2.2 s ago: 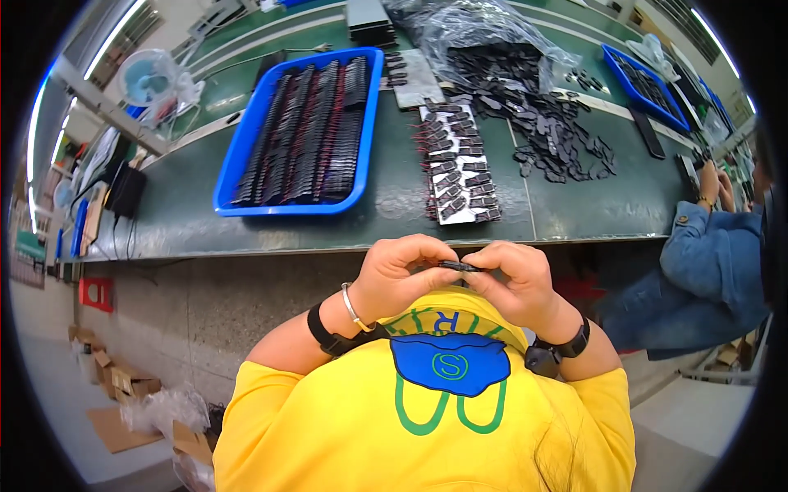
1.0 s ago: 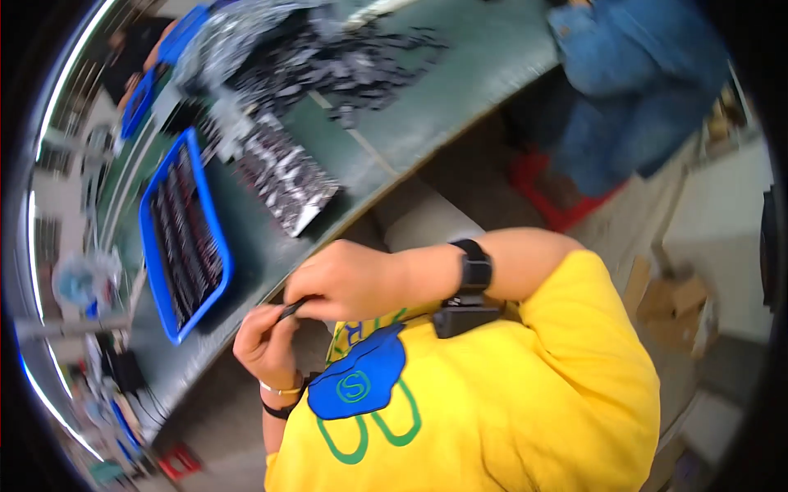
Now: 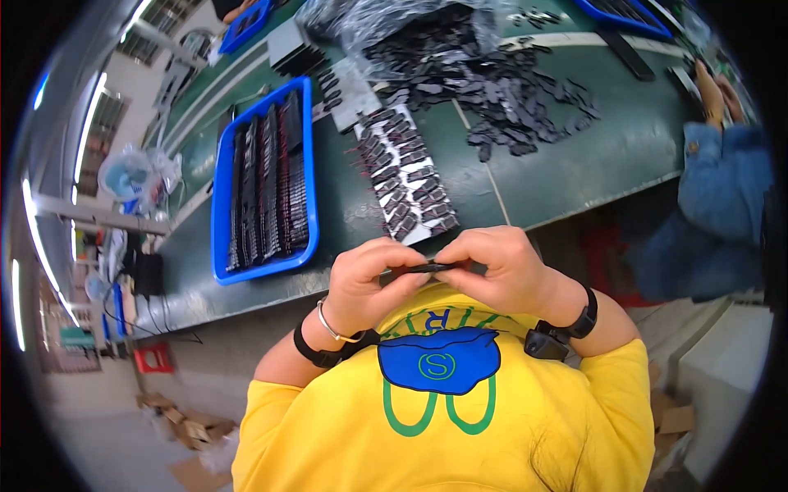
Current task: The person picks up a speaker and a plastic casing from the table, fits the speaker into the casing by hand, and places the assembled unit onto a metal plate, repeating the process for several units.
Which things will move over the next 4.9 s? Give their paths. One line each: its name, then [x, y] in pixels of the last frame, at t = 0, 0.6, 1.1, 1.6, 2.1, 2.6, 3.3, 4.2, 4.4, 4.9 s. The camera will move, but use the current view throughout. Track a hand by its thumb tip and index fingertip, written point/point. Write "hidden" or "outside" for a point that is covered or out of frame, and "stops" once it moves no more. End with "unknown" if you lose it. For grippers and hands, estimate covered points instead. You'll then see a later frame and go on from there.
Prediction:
black casing with fitted speaker: [428, 267] [411, 244] [328, 214] [308, 149] [296, 148] [301, 150] [301, 150] hidden hidden hidden
small black wired speaker: [367, 122] [367, 122] [367, 122] [367, 122] [367, 122] [360, 128] [348, 140] [430, 235] [434, 236] [430, 108]
left hand: [417, 276]/[417, 259] [398, 256]/[392, 236] [318, 226]/[314, 212] [303, 156]/[302, 152] [292, 156]/[286, 146] [395, 317]/[400, 300] [349, 226]/[348, 206] [409, 240]/[413, 226] [413, 241]/[416, 226] [392, 267]/[389, 254]
right hand: [445, 277]/[445, 263] [414, 251]/[411, 235] [439, 223]/[431, 209] [495, 199]/[493, 191] [467, 171]/[464, 165] [369, 120]/[392, 110] [368, 152]/[368, 139] [435, 252]/[429, 221] [440, 250]/[434, 221] [435, 124]/[431, 102]

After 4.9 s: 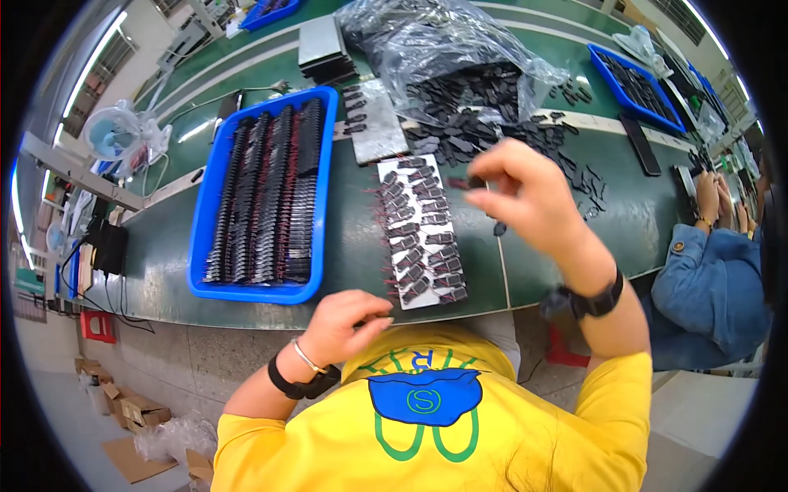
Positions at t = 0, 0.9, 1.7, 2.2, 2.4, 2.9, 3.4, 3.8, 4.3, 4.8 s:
small black wired speaker: [474, 183] [362, 138] stops
small black wired speaker: [414, 162] [414, 162] [420, 148] [417, 310] [419, 310] [426, 316] [427, 320] [420, 315] stops
left hand: [387, 321]/[387, 308] [388, 324]/[386, 312] [384, 318]/[384, 308] [400, 317]/[406, 298] [399, 309]/[402, 300] [406, 318]/[409, 304] [411, 328]/[416, 320] [406, 333]/[409, 318] [411, 321]/[415, 301] [404, 311]/[410, 315]
right hand: [471, 197]/[473, 174] [419, 154]/[416, 137] [428, 155]/[432, 143] [428, 322]/[421, 302] [427, 320]/[423, 300] [430, 327]/[427, 306] [432, 332]/[425, 312] [433, 331]/[427, 316] [441, 322]/[432, 313] [438, 327]/[432, 318]

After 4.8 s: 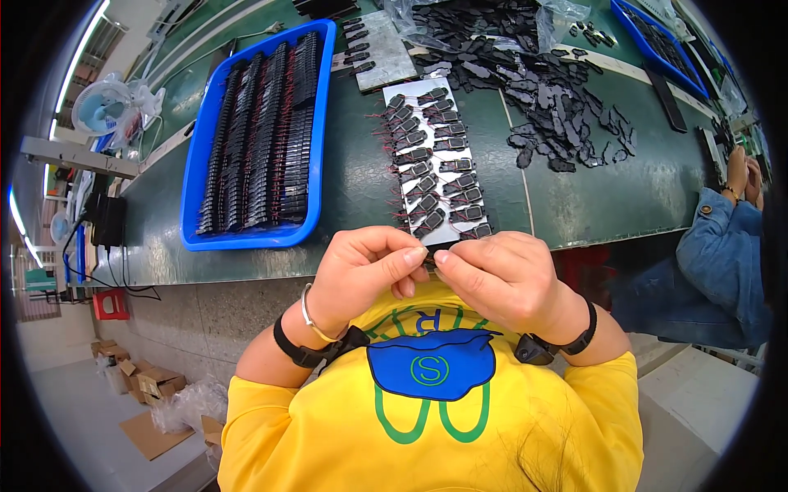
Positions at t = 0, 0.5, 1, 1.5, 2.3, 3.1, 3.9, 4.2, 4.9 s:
small black wired speaker: [435, 256] [416, 263] [411, 271] [411, 272] [433, 249] [429, 255] [425, 255] [427, 267] [435, 265]
flat black plastic casing: [524, 156] [524, 156] [530, 160] [530, 177] [475, 244] [440, 255] [431, 255] [428, 267] [435, 265]
left hand: [414, 250]/[421, 255] [388, 249]/[393, 254] [380, 256]/[386, 260] [379, 256]/[385, 260] [401, 238]/[409, 245] [411, 245]/[423, 246] [415, 269]/[412, 255] [410, 277]/[405, 264] [416, 283]/[414, 263]
right hand: [455, 270]/[448, 258] [534, 199]/[546, 171] [527, 168]/[533, 158] [536, 183]/[536, 170] [490, 255]/[490, 227] [458, 266]/[452, 247] [448, 266]/[444, 243] [439, 280]/[439, 257] [438, 279]/[440, 256]

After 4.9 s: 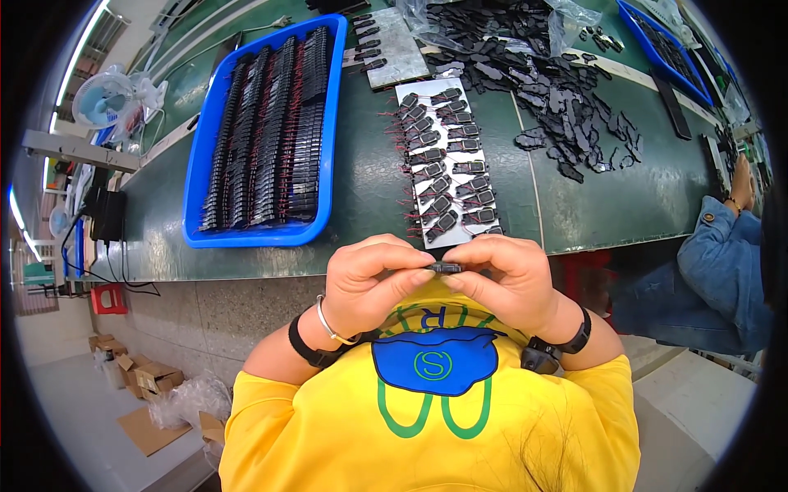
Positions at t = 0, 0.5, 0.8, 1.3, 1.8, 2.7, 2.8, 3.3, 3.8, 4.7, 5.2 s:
flat black plastic casing: [446, 267] [385, 231] [305, 112] [305, 103] [314, 103] hidden hidden hidden hidden hidden hidden
small black wired speaker: [409, 101] [409, 101] [409, 101] [409, 101] [408, 101] [435, 248] [440, 253] [452, 262] [445, 262] [443, 259] [450, 256]
left hand: [426, 285]/[425, 265] [364, 232]/[369, 214] [298, 116]/[295, 110] [296, 110]/[291, 102] [397, 318]/[400, 303] [409, 250]/[415, 229] [418, 256]/[425, 238] [431, 266]/[435, 252] [421, 260]/[422, 254] [432, 249]/[439, 254] [421, 233]/[420, 250]
right hand: [449, 282]/[452, 259] [452, 277]/[459, 263] [491, 256]/[497, 248] [496, 197]/[500, 185] [409, 97]/[405, 81] [454, 250]/[449, 237] [455, 258]/[451, 242] [458, 278]/[456, 253] [458, 274]/[453, 253] [463, 270]/[458, 255] [499, 251]/[508, 225]

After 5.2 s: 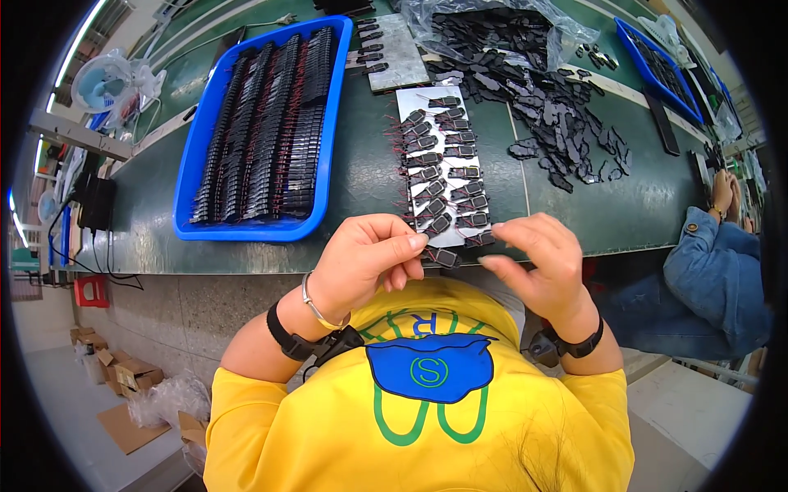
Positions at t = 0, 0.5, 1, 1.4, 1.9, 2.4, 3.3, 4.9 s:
small black wired speaker: [445, 257] [423, 253] [411, 262] [413, 261] [427, 251] [431, 249] [428, 252] [436, 270]
flat black plastic casing: hidden [541, 154] [524, 157] [540, 199] [540, 197] [442, 255] [436, 254] [438, 270]
left hand: [417, 234]/[416, 251] [393, 234]/[393, 248] [380, 244]/[382, 253] [382, 242]/[384, 251] [397, 237]/[399, 246] [414, 235]/[419, 243] [412, 242]/[423, 251] [418, 285]/[420, 263]
right hand: [493, 255]/[503, 229] [548, 163]/[544, 141] [523, 168]/[519, 149] [541, 215]/[544, 197] [540, 204]/[541, 186] [462, 267]/[463, 246] [454, 270]/[455, 245] [439, 278]/[441, 257]

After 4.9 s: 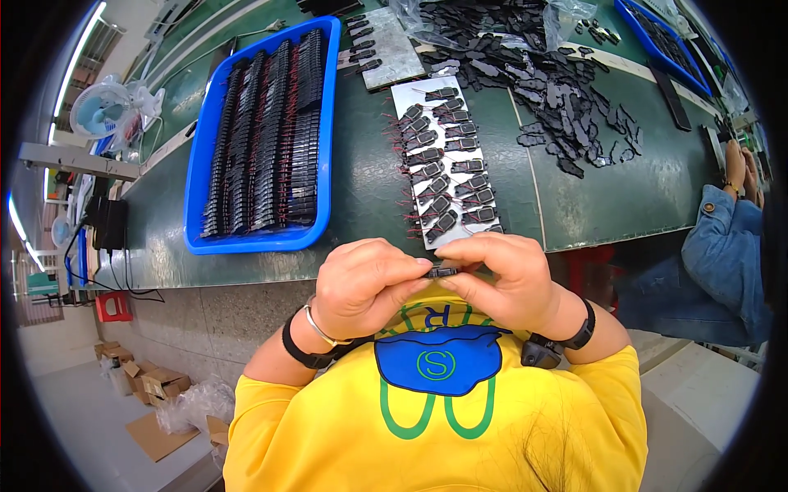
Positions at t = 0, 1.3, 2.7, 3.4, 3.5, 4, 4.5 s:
flat black plastic casing: [442, 272] [440, 284] [308, 107] [306, 115] hidden hidden hidden
small black wired speaker: [490, 230] [490, 230] [490, 230] [492, 252] [473, 266] [463, 269] [457, 264]
left hand: [426, 286]/[426, 264] [432, 295]/[430, 280] [299, 118]/[296, 109] [438, 301]/[438, 291] [451, 284]/[455, 278] [447, 274]/[453, 261] [440, 267]/[444, 259]
right hand: [446, 278]/[446, 257] [455, 290]/[452, 274] [477, 154]/[477, 135] [506, 254]/[506, 246] [499, 265]/[498, 256] [471, 277]/[470, 259] [479, 279]/[470, 264]

